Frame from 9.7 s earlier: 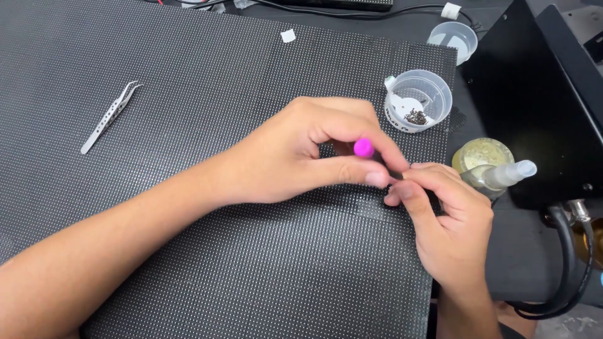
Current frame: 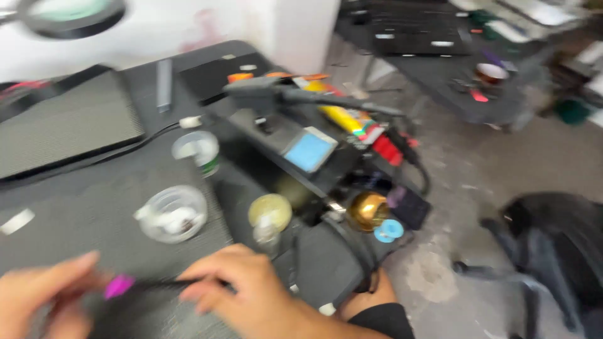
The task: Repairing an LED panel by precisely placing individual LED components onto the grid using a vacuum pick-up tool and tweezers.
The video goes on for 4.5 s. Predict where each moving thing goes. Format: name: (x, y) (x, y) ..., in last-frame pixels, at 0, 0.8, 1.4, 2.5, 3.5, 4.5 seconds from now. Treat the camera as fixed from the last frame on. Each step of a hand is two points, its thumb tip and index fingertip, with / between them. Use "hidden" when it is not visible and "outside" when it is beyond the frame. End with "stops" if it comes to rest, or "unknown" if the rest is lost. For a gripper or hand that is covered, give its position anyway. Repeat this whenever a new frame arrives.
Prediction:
black screwdriver with magenta cap: (162, 283) (181, 255) (178, 260) (181, 260) (184, 259) (201, 240)
left hand: (76, 298)/(101, 250) (4, 337)/(23, 329) outside (33, 276)/(12, 272) (99, 249)/(79, 256) (106, 253)/(78, 255)
right hand: (191, 288)/(186, 277) (190, 268)/(192, 262) (186, 275)/(189, 266) (187, 273)/(190, 265) (195, 270)/(193, 266) (211, 263)/(209, 253)

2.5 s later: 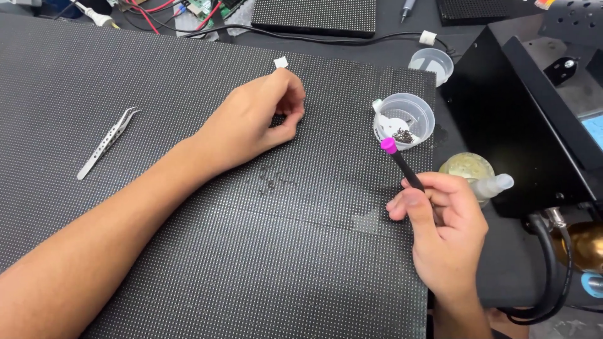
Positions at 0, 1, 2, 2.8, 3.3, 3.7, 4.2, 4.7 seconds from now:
black screwdriver with magenta cap: (409, 173) (422, 175) (437, 166) (438, 167) (434, 168) (427, 171) (423, 173) (381, 176)
left hand: (297, 116)/(295, 105) (326, 122)/(314, 119) (342, 129)/(331, 118) (329, 125)/(335, 121) (337, 127)/(337, 127) (339, 138)/(337, 144) (334, 137)/(330, 140) (381, 185)/(390, 178)
right hand: (412, 188)/(411, 182) (433, 191)/(421, 186) (441, 194)/(433, 182) (438, 190)/(425, 180) (434, 191)/(431, 180) (439, 190)/(426, 187) (441, 193)/(417, 184) (403, 199)/(396, 185)

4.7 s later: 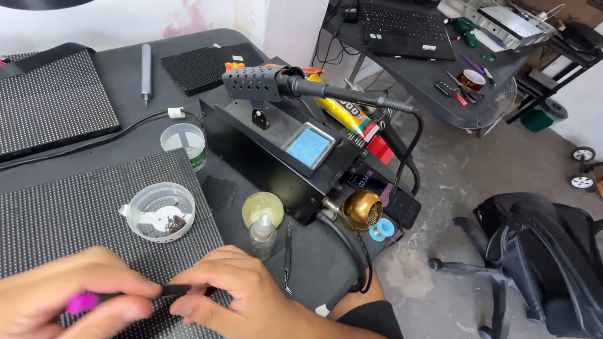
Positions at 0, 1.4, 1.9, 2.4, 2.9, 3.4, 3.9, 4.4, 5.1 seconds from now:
black screwdriver with magenta cap: (141, 294) (25, 233) (37, 233) (46, 235) (62, 237) stops
left hand: (146, 302)/(154, 288) (65, 244)/(5, 189) (72, 245)/(18, 193) (71, 247)/(46, 200) (80, 254)/(51, 197) (73, 248)/(54, 189) (78, 248)/(57, 194) stops
right hand: (176, 301)/(169, 287) (177, 293)/(168, 291) (174, 294)/(167, 293) (173, 302)/(166, 302) (175, 299)/(171, 301) (176, 298)/(172, 301) stops

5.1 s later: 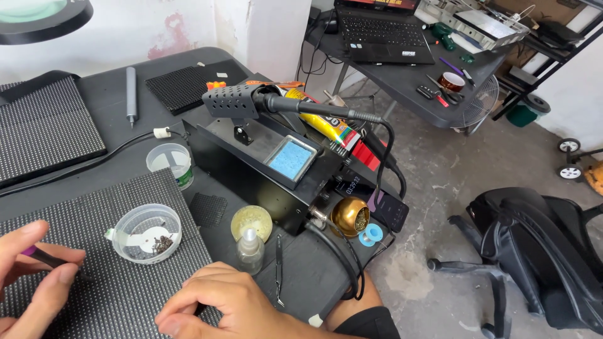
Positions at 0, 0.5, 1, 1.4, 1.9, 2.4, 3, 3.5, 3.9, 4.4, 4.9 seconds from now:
black screwdriver with magenta cap: (53, 261) (56, 262) (54, 267) (62, 273) (59, 277) (36, 267) (25, 278) (17, 287) hidden hidden hidden
left hand: (68, 277)/(43, 220) (75, 280)/(37, 212) (75, 274)/(21, 217) (80, 283)/(48, 232) (80, 290)/(47, 237) (62, 274)/(42, 231) (18, 255)/(43, 249) (53, 281)/(84, 268) (114, 313)/(155, 309) (107, 280)/(137, 278) unknown
right hand: (165, 316)/(164, 317) (164, 316)/(163, 318) (164, 315)/(162, 317) (164, 315)/(162, 317) (162, 316)/(161, 317) (164, 316)/(162, 316) (164, 317)/(163, 318) (163, 329)/(156, 310) (174, 317)/(179, 320) (169, 321)/(163, 321) (166, 315)/(164, 313)

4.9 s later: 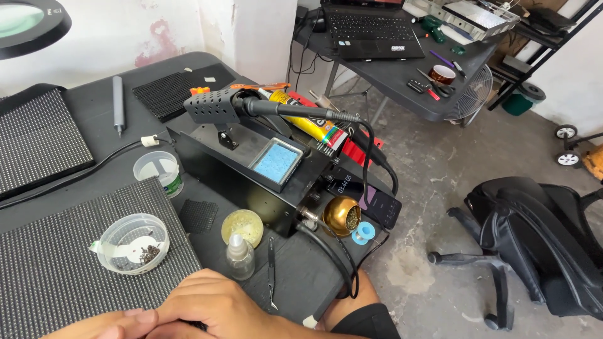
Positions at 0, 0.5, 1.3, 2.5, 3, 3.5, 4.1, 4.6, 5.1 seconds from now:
black screwdriver with magenta cap: hidden hidden outside (149, 303) (146, 307) (142, 308) (120, 307) (129, 285) (145, 264)
clear plastic tub of tiny screws: (133, 244) (133, 244) (133, 244) (133, 244) (133, 244) (133, 244) (124, 254) (122, 239) (119, 240)
right hand: (156, 325)/(154, 322) (153, 335)/(146, 338) outside/(152, 335) (155, 326)/(153, 329) (153, 331)/(151, 330) (148, 334)/(153, 335) (133, 337)/outside (147, 315)/(146, 328) (160, 301)/(164, 313)

